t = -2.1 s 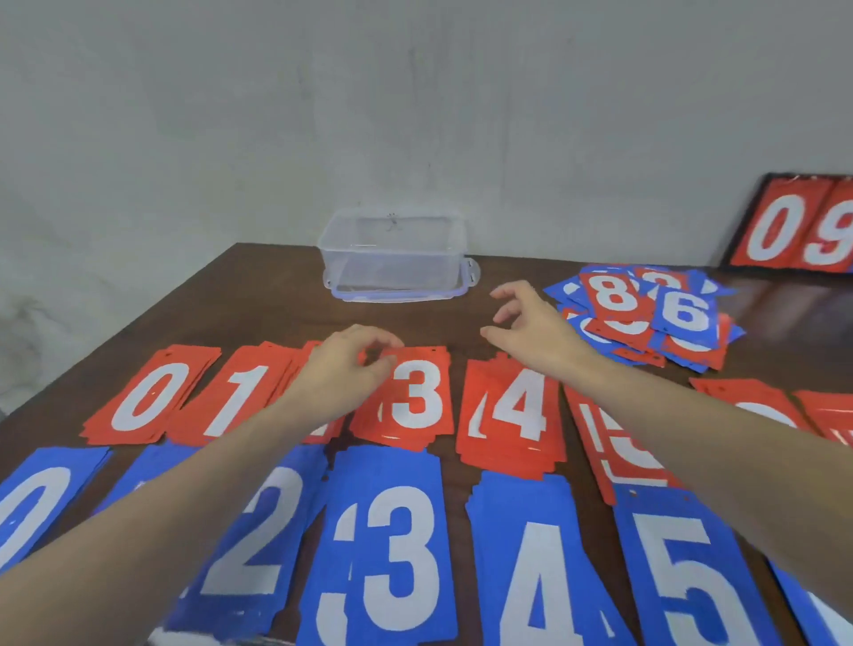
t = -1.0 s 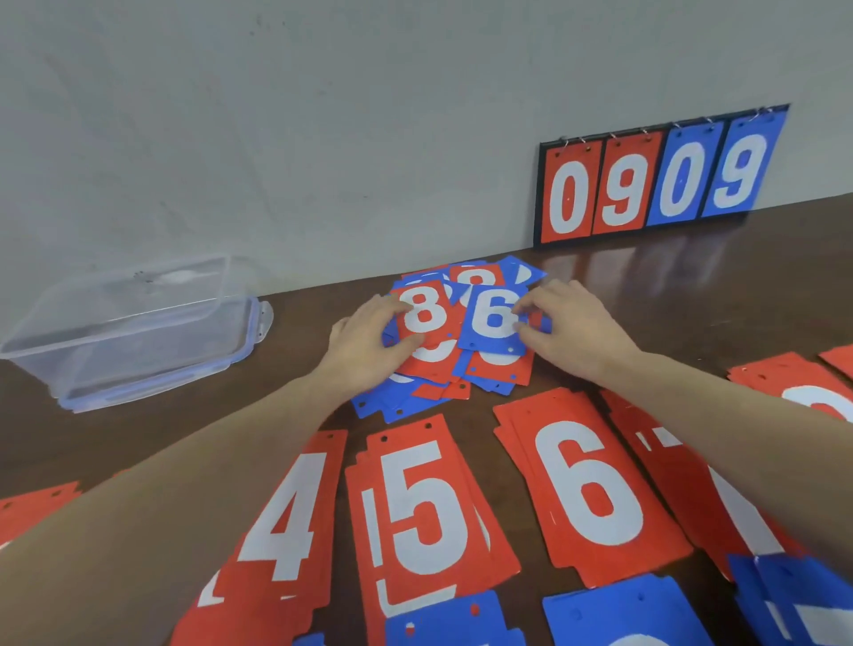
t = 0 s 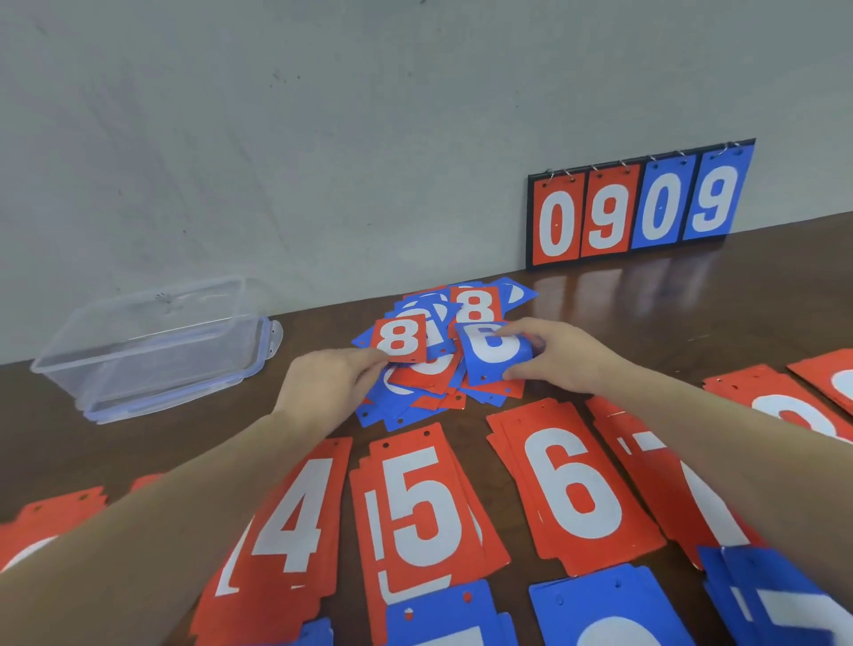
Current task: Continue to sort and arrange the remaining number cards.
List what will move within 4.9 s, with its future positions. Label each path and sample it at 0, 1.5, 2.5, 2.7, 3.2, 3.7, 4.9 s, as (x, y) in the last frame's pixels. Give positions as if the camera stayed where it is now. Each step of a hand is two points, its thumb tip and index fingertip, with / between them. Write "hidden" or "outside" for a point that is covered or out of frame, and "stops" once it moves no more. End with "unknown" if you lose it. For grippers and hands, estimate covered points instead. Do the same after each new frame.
red number 8 card: (399, 338) (299, 479) (586, 440) (695, 441) (779, 428) (774, 406) (774, 406)
blue number 9 card: (493, 346) (481, 465) (810, 437) outside outside outside outside
left hand: (384, 358)/(387, 354) (252, 429)/(253, 404) (559, 382)/(546, 365) (665, 380)/(659, 364) (756, 376)/(770, 368) (680, 388)/(702, 387) (772, 439)/(801, 446)
right hand: (503, 375)/(497, 338) (504, 410)/(511, 394) (779, 370)/(766, 371) outside outside outside outside

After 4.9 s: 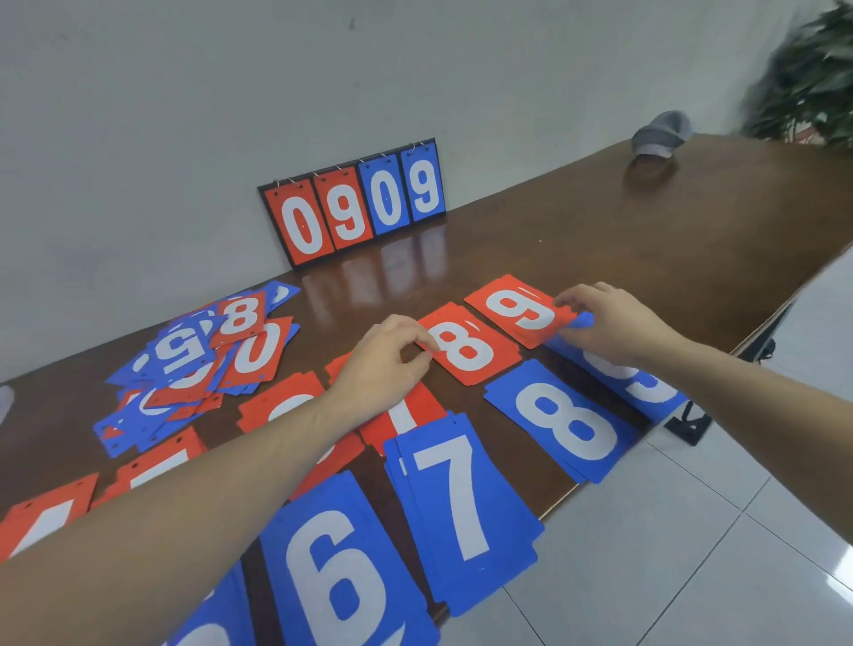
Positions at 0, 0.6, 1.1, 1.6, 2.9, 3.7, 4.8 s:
blue number 9 card: (626, 372) (628, 338) stops
blue number 5 card: (179, 349) (179, 349) (179, 349) (173, 366) (162, 361) (105, 379) (293, 468)
red number 8 card: (240, 317) (240, 317) (240, 317) (234, 315) (230, 311) (255, 332) (398, 400)
left hand: (425, 352)/(438, 351) (214, 403)/(226, 396) (142, 379)/(140, 372) (160, 382)/(166, 361) (151, 365)/(121, 361) (54, 343)/(64, 344) (210, 454)/(203, 437)
right hand: (564, 330)/(553, 305) (342, 354)/(324, 344) (251, 342)/(236, 336) (224, 342)/(229, 333) (220, 326)/(244, 297) (261, 291)/(252, 296) (382, 363)/(368, 339)

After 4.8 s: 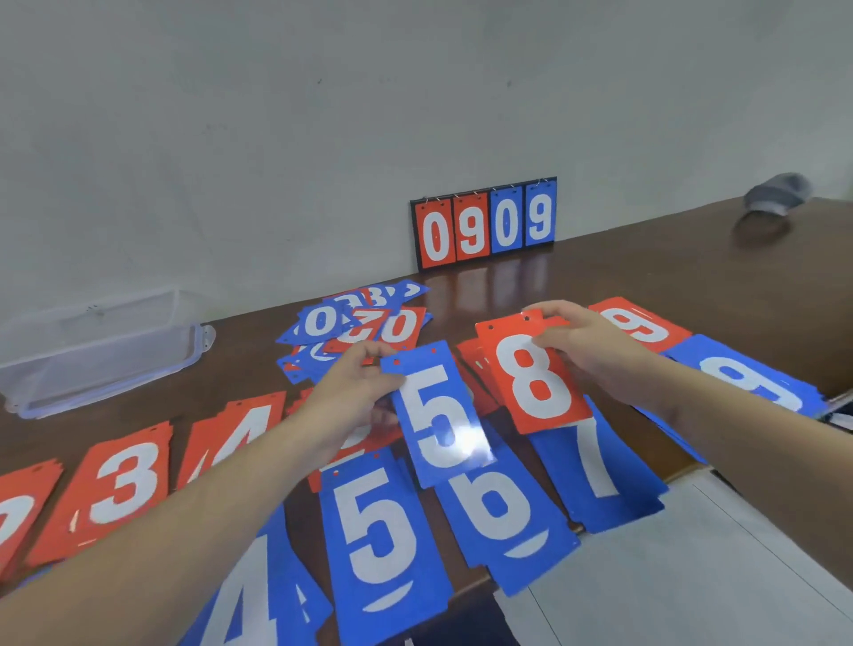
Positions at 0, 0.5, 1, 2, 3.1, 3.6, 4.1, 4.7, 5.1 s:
blue number 5 card: (439, 414) (388, 482) (385, 518) (380, 506) stops
red number 8 card: (532, 374) (513, 416) (521, 432) (607, 342) (579, 337) stops
blue number 0 card: (320, 321) (320, 321) (320, 321) (320, 321) (320, 321) (317, 326) (313, 332) (306, 326) (313, 301)
red number 2 card: (360, 329) (360, 329) (360, 329) (360, 329) (360, 329) (358, 328) (366, 325) (390, 316) (411, 297)
left hand: (404, 376)/(398, 363) (357, 436)/(367, 411) (365, 479)/(375, 426) (510, 362)/(523, 349) (354, 325)/(356, 314) (321, 341)/(312, 319) (325, 341)/(308, 313) (300, 338)/(290, 301) (294, 303)/(298, 302)
right hand: (532, 335)/(522, 316) (510, 366)/(501, 339) (517, 375)/(508, 347) (600, 315)/(594, 299) (445, 310)/(435, 304) (363, 325)/(358, 313) (359, 332)/(371, 305) (405, 292)/(407, 285) (431, 286)/(439, 286)

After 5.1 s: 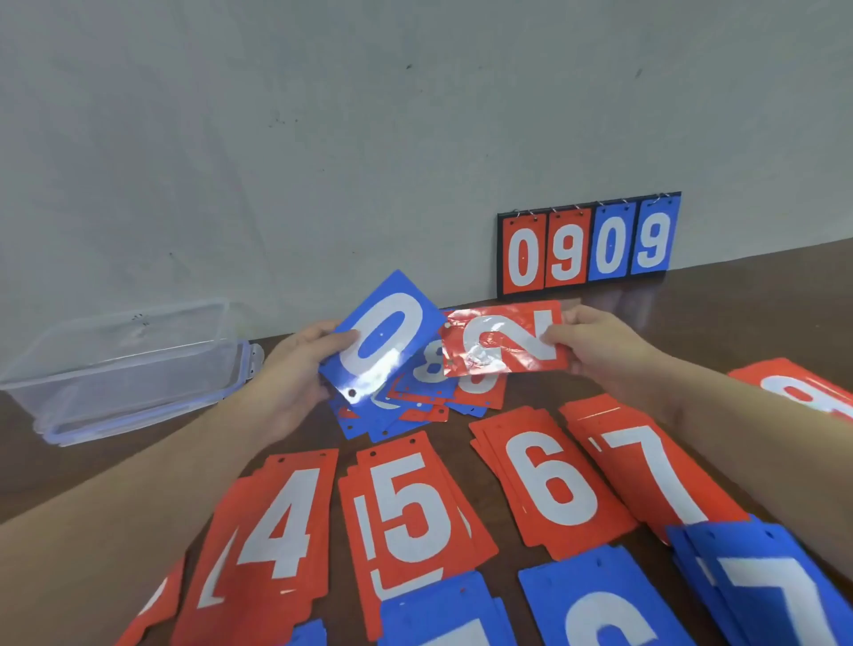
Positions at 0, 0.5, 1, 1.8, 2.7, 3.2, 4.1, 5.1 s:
blue number 0 card: (381, 336) (393, 435) (354, 532) outside outside hidden outside outside
red number 2 card: (504, 340) (531, 397) (524, 446) (407, 522) outside outside outside outside
left hand: (358, 338)/(362, 336) (362, 409)/(354, 376) (306, 430)/(318, 455) (80, 623)/(106, 573) outside outside outside (361, 418)/(375, 407)
right hand: (533, 328)/(541, 327) (554, 401)/(556, 382) (541, 481)/(534, 422) (410, 547)/(414, 450) outside outside (3, 554)/(18, 502) (474, 393)/(465, 390)

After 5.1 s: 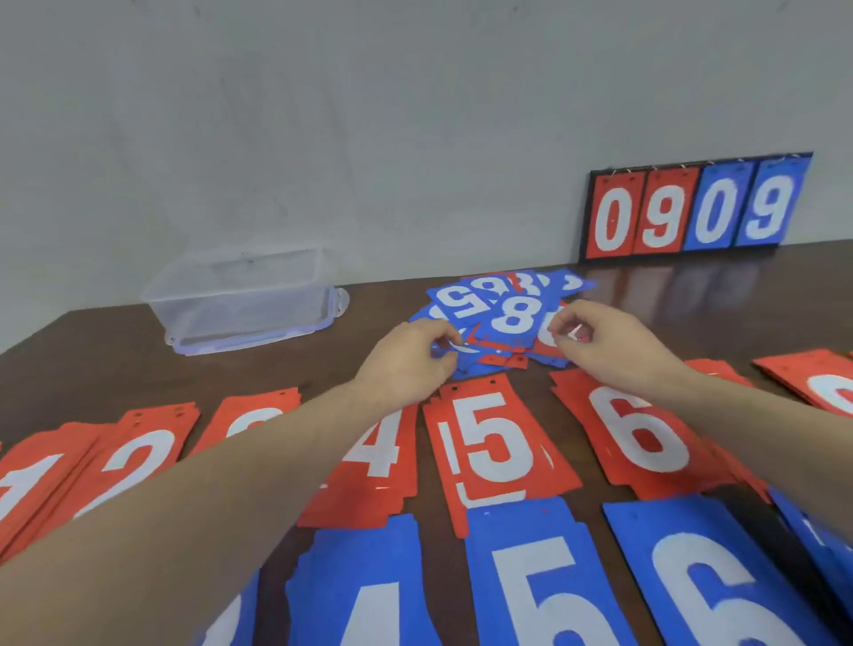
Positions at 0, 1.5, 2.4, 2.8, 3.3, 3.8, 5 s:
blue number 5 card: (461, 301) (468, 299) (427, 334) (360, 416) (250, 534) (472, 560) (510, 591)
blue number 8 card: (516, 316) (534, 312) (537, 352) (510, 436) (439, 492) (662, 482) outside
left hand: (447, 354)/(460, 346) (465, 300)/(445, 316) (364, 339)/(362, 312) (278, 378)/(285, 366) (173, 471)/(182, 446) (450, 468)/(448, 451) outside
right hand: (560, 341)/(552, 337) (525, 326)/(534, 296) (593, 324)/(587, 331) (541, 362)/(533, 350) (450, 404)/(432, 375) (660, 405)/(648, 398) outside

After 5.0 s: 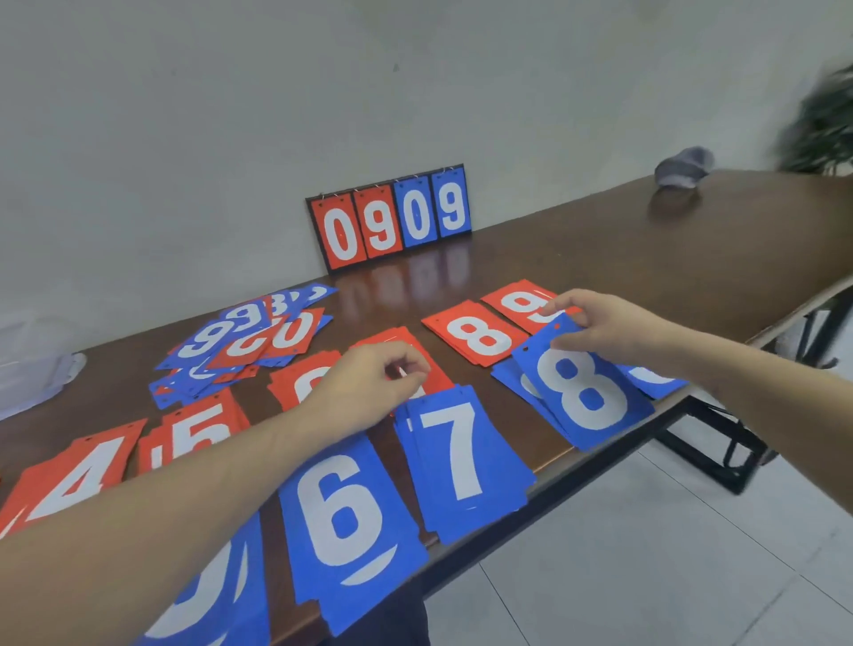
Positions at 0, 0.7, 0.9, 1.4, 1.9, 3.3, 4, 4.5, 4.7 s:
blue number 8 card: (582, 386) (569, 399) hidden hidden hidden hidden hidden hidden hidden
blue number 6 card: (204, 340) (204, 340) (204, 340) (204, 340) (198, 346) (166, 323) (153, 366) (131, 412) (125, 430)
blue number 6 card: (244, 317) (244, 317) (244, 317) (244, 317) (240, 317) (255, 325) (239, 317) (257, 319) (276, 324)
left hand: (420, 370)/(428, 370) (316, 363)/(323, 348) (248, 375)/(255, 362) (174, 363)/(177, 352) (183, 360)/(168, 371) (135, 355)/(127, 329) (70, 367)/(60, 351) (35, 369)/(45, 360) (30, 380)/(40, 369)
right hand: (554, 340)/(545, 316) (451, 335)/(446, 315) (386, 338)/(376, 325) (276, 336)/(269, 328) (241, 331)/(251, 334) (238, 340)/(229, 309) (241, 340)/(248, 315) (259, 308)/(262, 310) (272, 315)/(272, 312)

